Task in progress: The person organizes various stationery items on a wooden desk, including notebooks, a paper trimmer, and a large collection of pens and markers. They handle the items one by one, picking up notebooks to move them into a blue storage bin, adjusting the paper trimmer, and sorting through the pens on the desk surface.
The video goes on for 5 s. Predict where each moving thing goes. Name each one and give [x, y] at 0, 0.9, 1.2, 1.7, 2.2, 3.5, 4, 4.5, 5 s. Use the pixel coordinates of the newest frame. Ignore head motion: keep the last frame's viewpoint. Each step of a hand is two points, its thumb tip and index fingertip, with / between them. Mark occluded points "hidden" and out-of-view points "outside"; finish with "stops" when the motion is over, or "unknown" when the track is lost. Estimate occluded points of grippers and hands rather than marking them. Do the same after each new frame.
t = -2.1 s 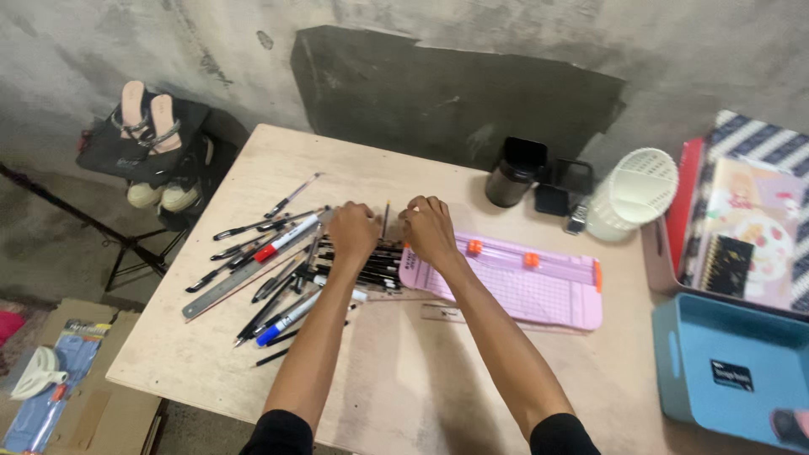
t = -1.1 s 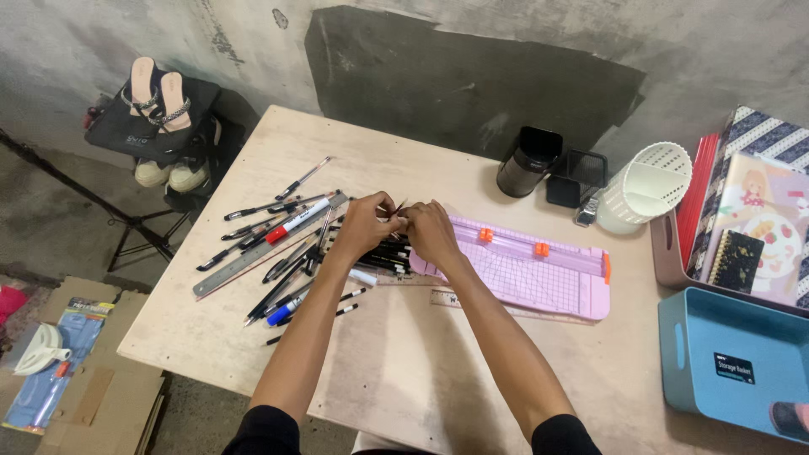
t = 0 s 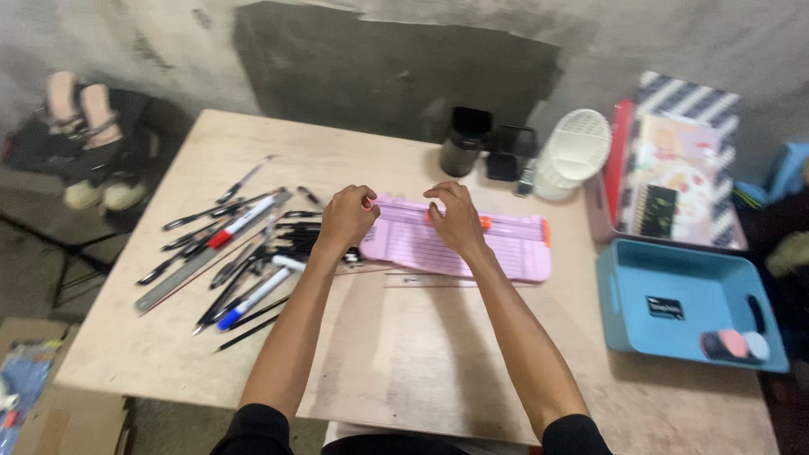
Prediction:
pink paper trimmer: [453, 241] [464, 235] [452, 217] [312, 178] [314, 133] [339, 156] stops
left hand: [376, 209]/[372, 199] [410, 196]/[383, 201] [396, 178]/[362, 171] [242, 151]/[196, 141] [258, 111]/[230, 92] [284, 156]/[274, 130] [285, 157]/[262, 140] [271, 170]/[252, 145] [272, 221]/[271, 211]
right hand: [432, 209]/[427, 199] [544, 225]/[555, 227] [544, 200]/[553, 203] [399, 164]/[411, 156] [388, 152]/[409, 122] [387, 174]/[417, 155] [394, 182]/[419, 163] [396, 189]/[416, 166] [321, 229]/[309, 212]

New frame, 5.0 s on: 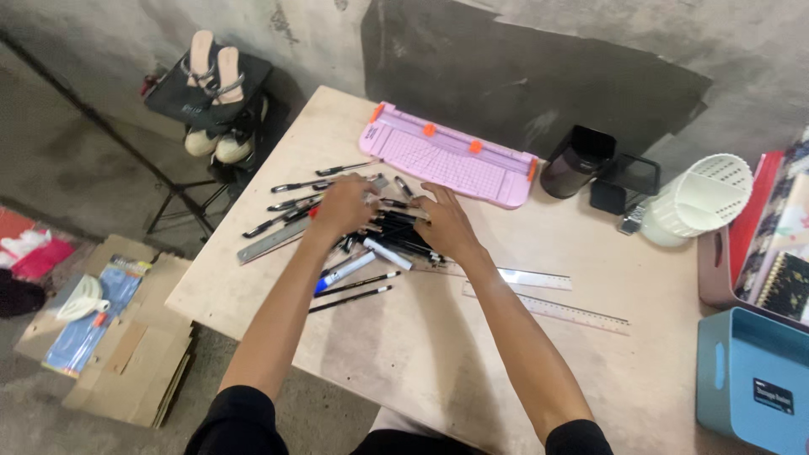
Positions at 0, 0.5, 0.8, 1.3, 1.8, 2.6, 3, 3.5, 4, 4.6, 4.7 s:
black pen with clear barrel: [407, 192] [408, 197] [408, 196] [522, 204] [592, 266] [618, 265] [597, 265] [595, 265] [581, 250] [600, 254] [598, 252]
black pen cap: hidden hidden hidden hidden [562, 240] [562, 230] [580, 234] [583, 244] hidden hidden hidden
left hand: [375, 206]/[376, 195] [386, 227]/[385, 215] [399, 213]/[389, 201] [515, 194]/[519, 192] [566, 232]/[569, 235] [560, 229]/[558, 221] [579, 235]/[576, 224] [580, 243]/[577, 230] [580, 242]/[562, 232] [601, 250]/[577, 229] [603, 249]/[577, 228]
right hand: [420, 225]/[413, 205] [415, 220]/[411, 213] [428, 211]/[424, 201] [519, 209]/[523, 196] [581, 265]/[586, 236] [629, 271]/[624, 257] [604, 276]/[604, 265] [603, 273]/[605, 264] [592, 258]/[593, 250] [618, 253]/[633, 255] [620, 251]/[625, 252]

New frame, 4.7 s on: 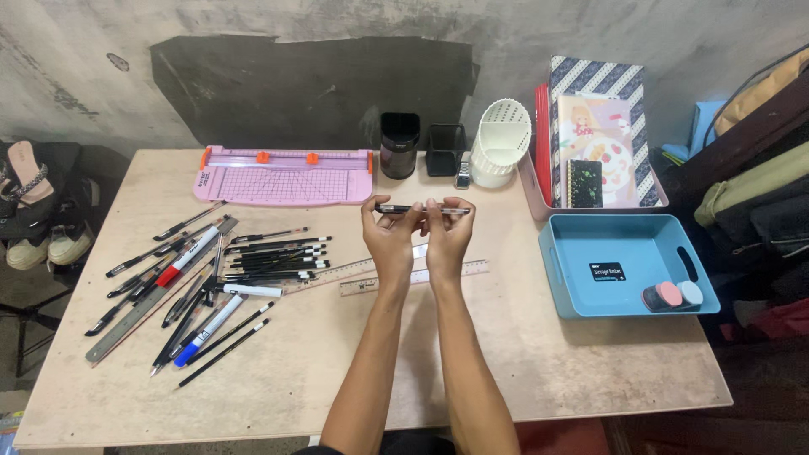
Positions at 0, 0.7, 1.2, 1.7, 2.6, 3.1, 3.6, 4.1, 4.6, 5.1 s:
black pen with clear barrel: [422, 210] [412, 208] [411, 207] [416, 205] [427, 196] [495, 137] [491, 112] [492, 103] [488, 106] [482, 117]
left hand: [414, 206]/[391, 196] [378, 205]/[383, 190] [383, 202]/[380, 185] [392, 202]/[385, 190] [426, 199]/[398, 176] [491, 148]/[487, 139] [480, 109]/[484, 89] [491, 104]/[495, 86] [484, 109]/[486, 83] [428, 133]/[430, 116]
right hand: [433, 202]/[442, 201] [458, 207]/[447, 202] [456, 204]/[443, 202] [459, 209]/[454, 196] [478, 202]/[459, 197] [490, 151]/[497, 134] [491, 110]/[495, 97] [490, 114]/[492, 102] [487, 116]/[493, 100] [452, 144]/[452, 130]

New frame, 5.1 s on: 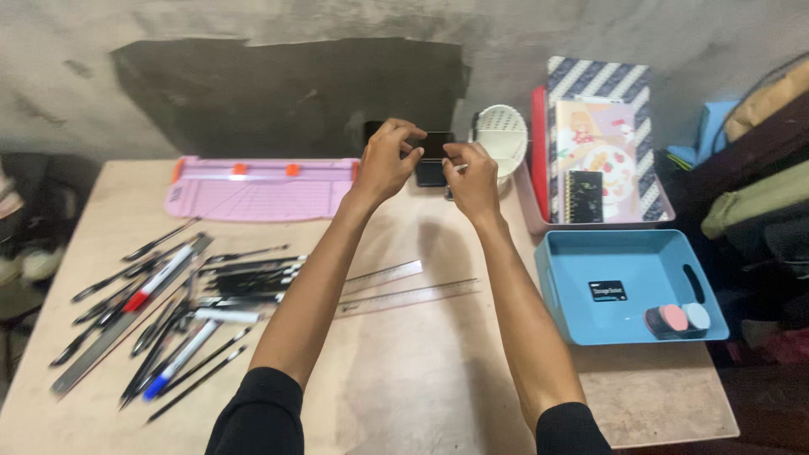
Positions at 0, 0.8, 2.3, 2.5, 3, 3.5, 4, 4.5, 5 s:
clear plastic ruler: [348, 283] [360, 285] [402, 230] [401, 228] [396, 250] [391, 253] [402, 252] [404, 253] [414, 252]
left hand: [420, 152]/[422, 133] [390, 283]/[385, 253] [390, 213]/[395, 208] [384, 212]/[386, 210] [372, 231]/[387, 229] [304, 238]/[385, 239] [393, 243]/[382, 234] [315, 239]/[381, 241] [380, 238]/[393, 236]
right hand: [445, 162]/[445, 147] [402, 247]/[415, 219] [440, 225]/[461, 199] [461, 224]/[477, 216] [431, 233]/[407, 233] [463, 234]/[437, 237] [410, 243]/[417, 229] [500, 247]/[429, 242] [431, 241]/[420, 240]

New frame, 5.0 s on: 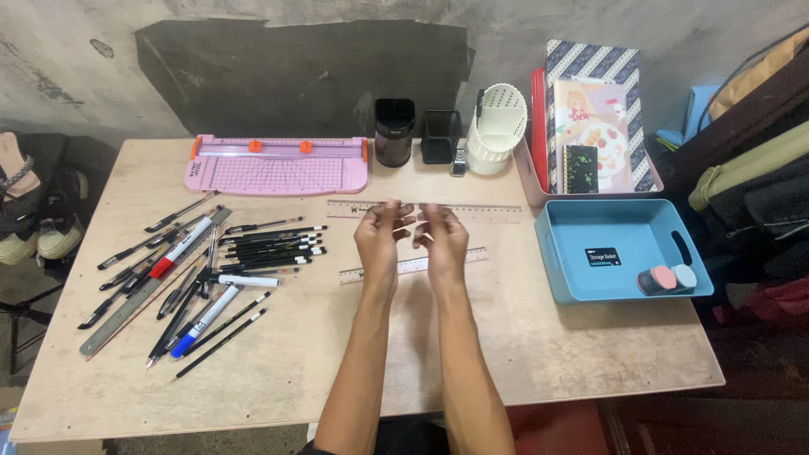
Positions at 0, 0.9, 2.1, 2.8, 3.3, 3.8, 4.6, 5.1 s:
clear plastic ruler: [423, 211] [410, 220] [418, 219] [441, 212] [615, 191] [633, 205] [615, 211] [604, 211]
left hand: [388, 204]/[399, 204] [401, 213]/[395, 203] [408, 218]/[384, 202] [357, 206]/[371, 205] [515, 181]/[513, 185] [550, 184]/[550, 178] [562, 207]/[569, 205] [553, 227]/[549, 230]
right hand: [436, 207]/[424, 209] [421, 214]/[424, 205] [420, 217]/[430, 202] [497, 212]/[450, 205] [633, 189]/[640, 184] [642, 207]/[646, 203] [607, 210]/[607, 210] [601, 214]/[599, 212]

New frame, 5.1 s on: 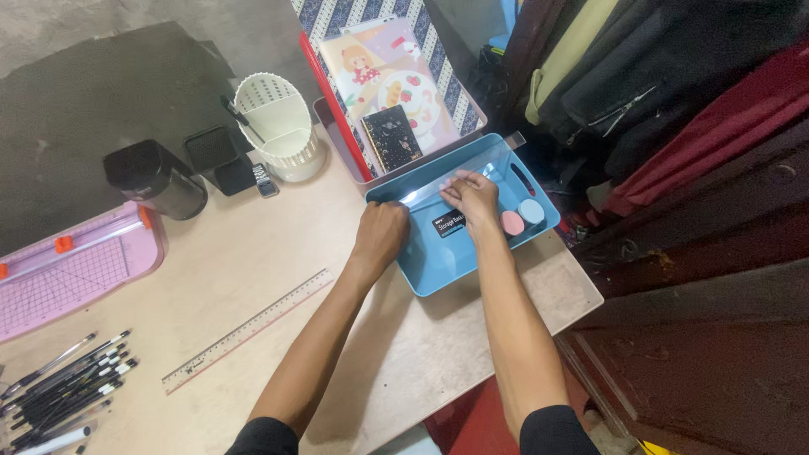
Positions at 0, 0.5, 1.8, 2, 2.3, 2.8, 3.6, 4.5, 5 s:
clear plastic ruler: [453, 176] [445, 179] [466, 187] stops
clear plastic ruler: [247, 330] [247, 330] [220, 283] [205, 272] [135, 297] [159, 309] [156, 339] [161, 319] [174, 316]
left hand: [401, 222]/[399, 227] [382, 211]/[379, 198] [235, 283]/[235, 272] [218, 267]/[218, 262] [163, 270]/[169, 268] [123, 319]/[121, 309] [54, 364]/[155, 323] [76, 354]/[159, 309] [118, 328]/[172, 305]
right hand: [454, 179]/[454, 174] [465, 164]/[478, 167] [280, 251]/[281, 245] [283, 234]/[285, 229] [234, 240]/[234, 228] [214, 270]/[211, 261] [269, 267]/[191, 308] [278, 262]/[249, 274] [254, 271]/[243, 274]

